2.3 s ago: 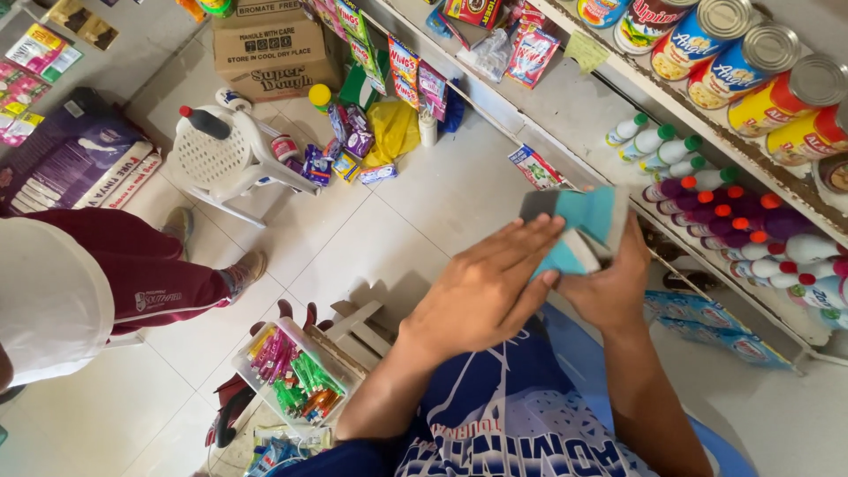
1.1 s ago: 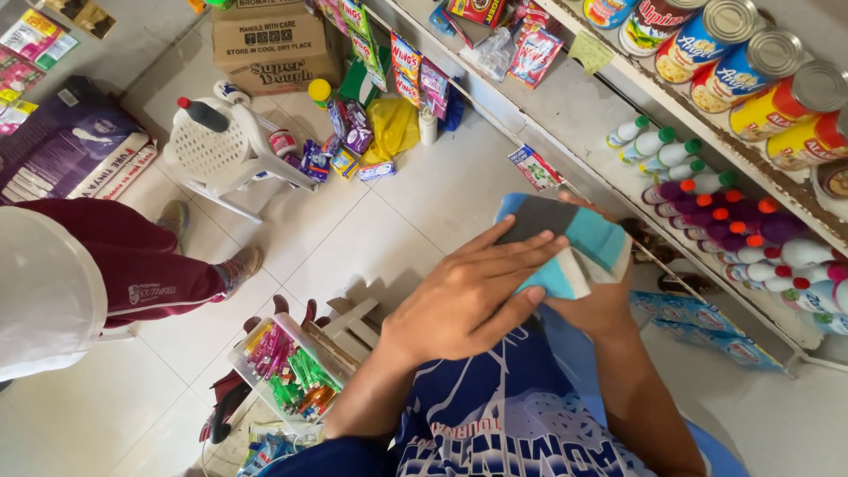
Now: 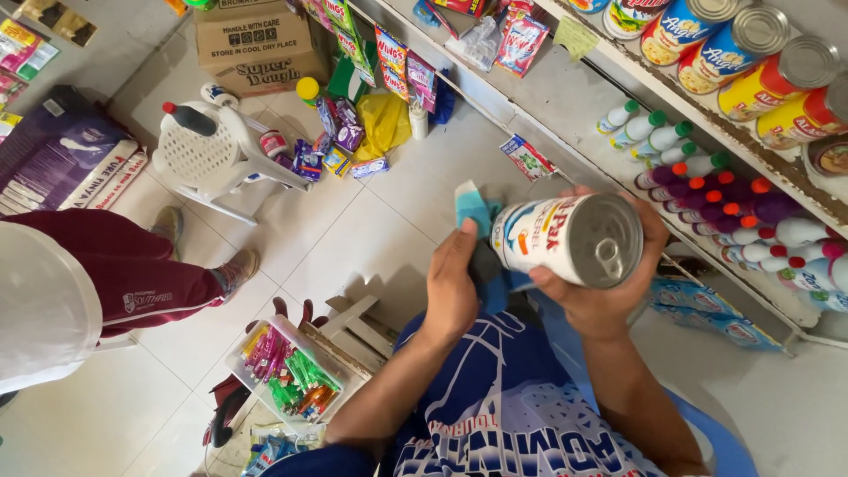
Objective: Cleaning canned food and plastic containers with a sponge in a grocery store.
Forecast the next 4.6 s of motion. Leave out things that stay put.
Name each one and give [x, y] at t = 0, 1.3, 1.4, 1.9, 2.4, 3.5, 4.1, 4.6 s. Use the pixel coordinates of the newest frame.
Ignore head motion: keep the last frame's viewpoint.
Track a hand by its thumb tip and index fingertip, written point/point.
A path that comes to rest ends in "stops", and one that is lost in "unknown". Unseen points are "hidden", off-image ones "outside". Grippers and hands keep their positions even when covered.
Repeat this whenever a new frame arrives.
teal and grey sponge cloth: [480, 236] [502, 263] [489, 245] [492, 212] [482, 226] [485, 232] [501, 228] [592, 216]
white Uni-Pak mackerel can: [567, 240] [596, 215] [601, 210] [539, 249] [535, 252] [548, 236] [568, 218] [676, 213]
left hand: [463, 227]/[499, 225] [472, 235]/[506, 260] [456, 232]/[490, 258] [489, 231]/[511, 266] [487, 247]/[509, 264] [494, 258]/[510, 273] [509, 250]/[532, 255] [604, 241]/[627, 227]
right hand: [531, 271]/[630, 201] [580, 237]/[672, 174] [581, 228]/[672, 169] [506, 278]/[571, 187] [495, 284]/[558, 193] [511, 267]/[580, 174] [568, 230]/[603, 166] [614, 242]/[736, 187]

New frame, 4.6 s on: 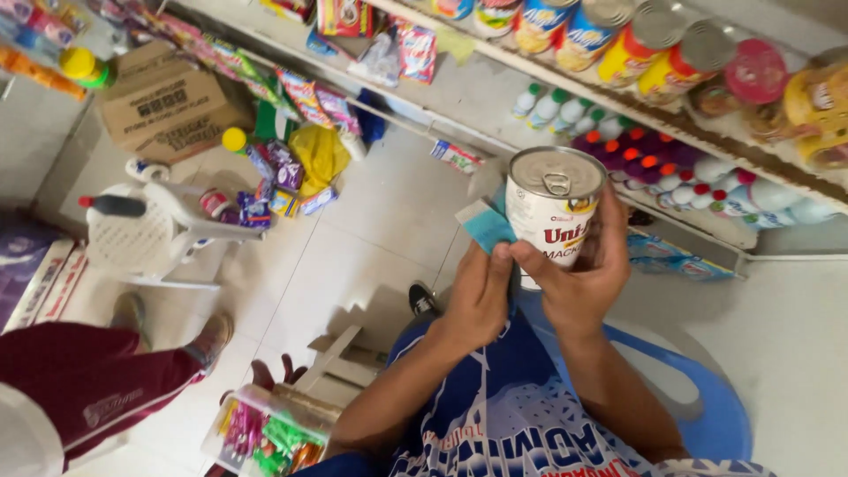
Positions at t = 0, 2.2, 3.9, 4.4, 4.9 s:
teal and grey sponge cloth: [488, 228] [643, 178] hidden hidden [674, 179]
white Uni-Pak mackerel can: [551, 212] outside outside outside outside
left hand: [503, 250]/[523, 229] [641, 159]/[648, 162] unknown
right hand: [505, 252]/[596, 174] outside outside outside outside

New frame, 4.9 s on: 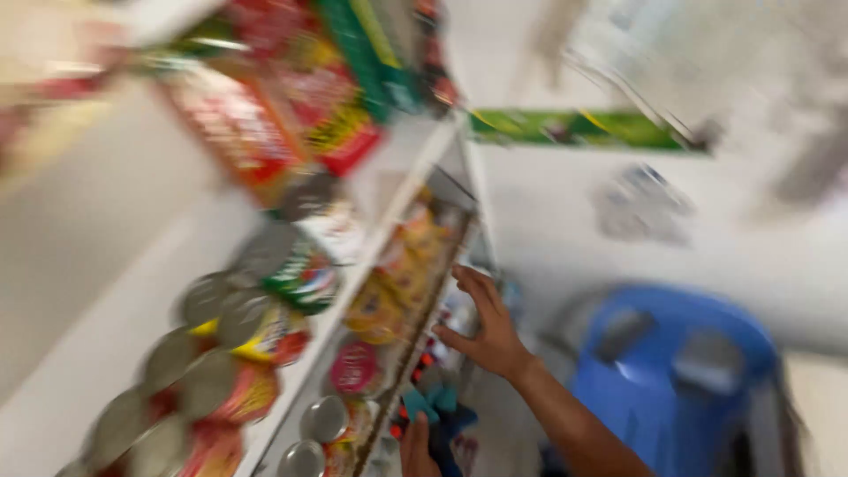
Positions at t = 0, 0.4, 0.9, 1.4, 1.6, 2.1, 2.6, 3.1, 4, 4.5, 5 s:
teal and grey sponge cloth: [435, 411] [651, 442] outside outside outside outside outside outside outside outside outside
left hand: [422, 419]/[439, 421] [623, 426]/[640, 454] outside outside outside outside outside outside outside outside outside
right hand: [440, 327]/[458, 270] [733, 469]/[784, 439] outside outside outside outside outside outside outside outside outside

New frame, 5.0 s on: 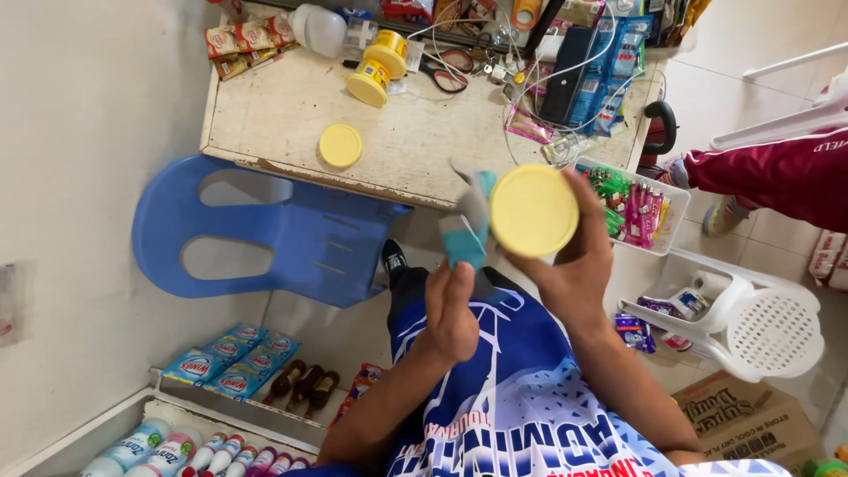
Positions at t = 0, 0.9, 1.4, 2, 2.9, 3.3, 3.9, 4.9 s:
teal and grey sponge cloth: [469, 225] [354, 218] [466, 287] [605, 411] [590, 436] [587, 439] outside outside
yellow plastic tub with lid: [534, 211] [399, 266] [484, 355] outside outside outside outside outside
left hand: [466, 276]/[476, 279] [339, 277]/[344, 249] [435, 302]/[425, 346] [565, 387]/[522, 413] [567, 421]/[529, 416] [576, 421]/[528, 421] outside outside
right hand: [487, 253]/[563, 177] [369, 318]/[431, 210] [424, 377]/[541, 324] outside [523, 452]/outside outside outside outside

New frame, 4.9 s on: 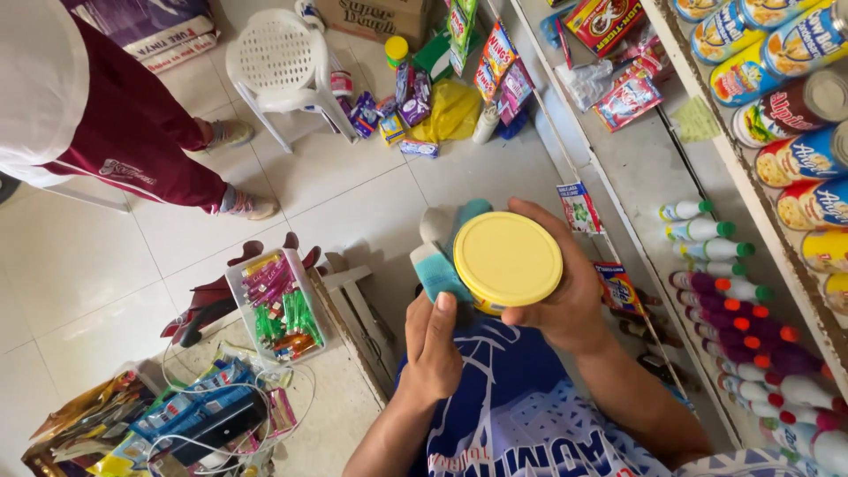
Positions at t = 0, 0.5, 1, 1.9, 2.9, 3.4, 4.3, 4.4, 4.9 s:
teal and grey sponge cloth: [441, 257] [442, 256] [445, 265] [439, 267] [434, 269] [432, 266] [424, 264] [428, 263] [435, 269]
yellow plastic tub with lid: [506, 262] [508, 255] [513, 266] [508, 255] [502, 273] [501, 278] [491, 280] [495, 279] [500, 274]
left hand: [447, 296]/[468, 313] [445, 296]/[468, 315] [452, 302]/[463, 330] [441, 309]/[469, 317] [443, 306]/[459, 331] [438, 304]/[461, 328] [428, 301]/[463, 328] [431, 302]/[468, 330] [433, 307]/[468, 336]
right hand: [500, 322]/[519, 206] [515, 303]/[528, 215] [518, 322]/[527, 219] [500, 318]/[529, 211] [502, 338]/[518, 225] [504, 346]/[515, 226] [482, 348]/[505, 228] [489, 347]/[510, 228] [490, 344]/[515, 229]

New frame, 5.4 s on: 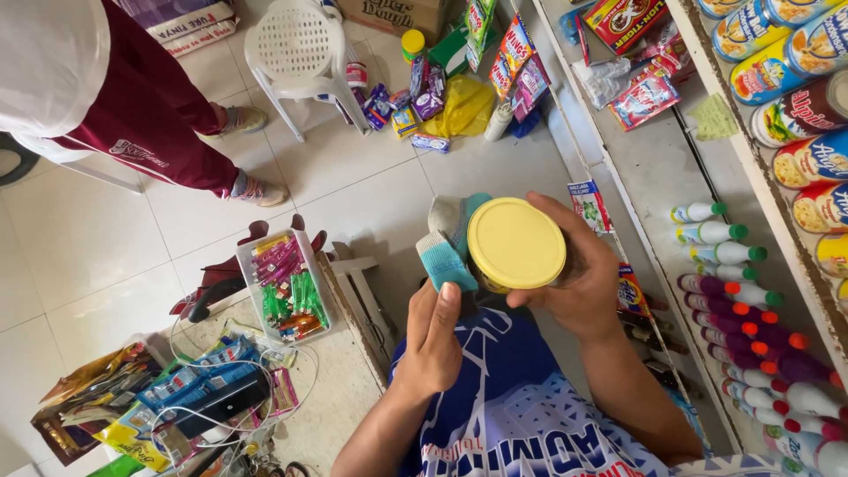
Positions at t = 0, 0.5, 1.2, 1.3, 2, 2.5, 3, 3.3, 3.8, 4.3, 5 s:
yellow plastic tub with lid: [515, 245] [515, 244] [525, 237] [527, 244] [523, 249] [531, 258] [531, 251] [530, 259] [530, 240] [523, 257] [523, 239]
right hand: [504, 309]/[534, 202] [516, 305]/[528, 201] [510, 298]/[545, 197] [516, 307]/[544, 201] [507, 312]/[544, 209] [519, 317]/[551, 211] [507, 308]/[555, 210] [512, 320]/[549, 213] [503, 301]/[556, 203] [511, 323]/[540, 212] [501, 301]/[551, 205]

